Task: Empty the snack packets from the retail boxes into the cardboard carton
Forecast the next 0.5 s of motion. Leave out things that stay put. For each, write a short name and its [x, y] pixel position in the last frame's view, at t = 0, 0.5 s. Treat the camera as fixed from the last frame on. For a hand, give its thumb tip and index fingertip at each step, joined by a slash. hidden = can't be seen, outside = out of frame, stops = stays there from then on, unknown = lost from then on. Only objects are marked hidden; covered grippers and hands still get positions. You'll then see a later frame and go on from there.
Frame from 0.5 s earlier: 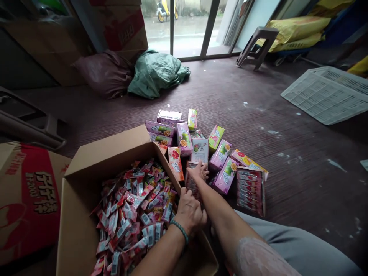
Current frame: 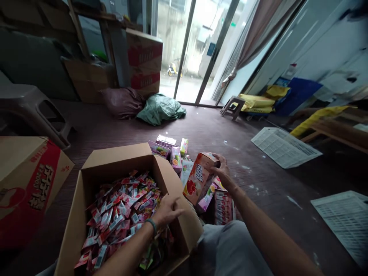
orange-red fruit snack box: [200, 178] outside
right hand: [206, 166]/[211, 156] [156, 194]/[153, 185]

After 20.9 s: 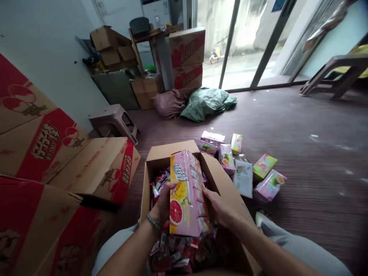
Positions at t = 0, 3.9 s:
pink and yellow grapefruit snack box: [187, 193] [164, 164]
left hand: [178, 183]/[191, 182] [144, 159]/[160, 161]
right hand: [199, 185]/[192, 191] [186, 171]/[188, 176]

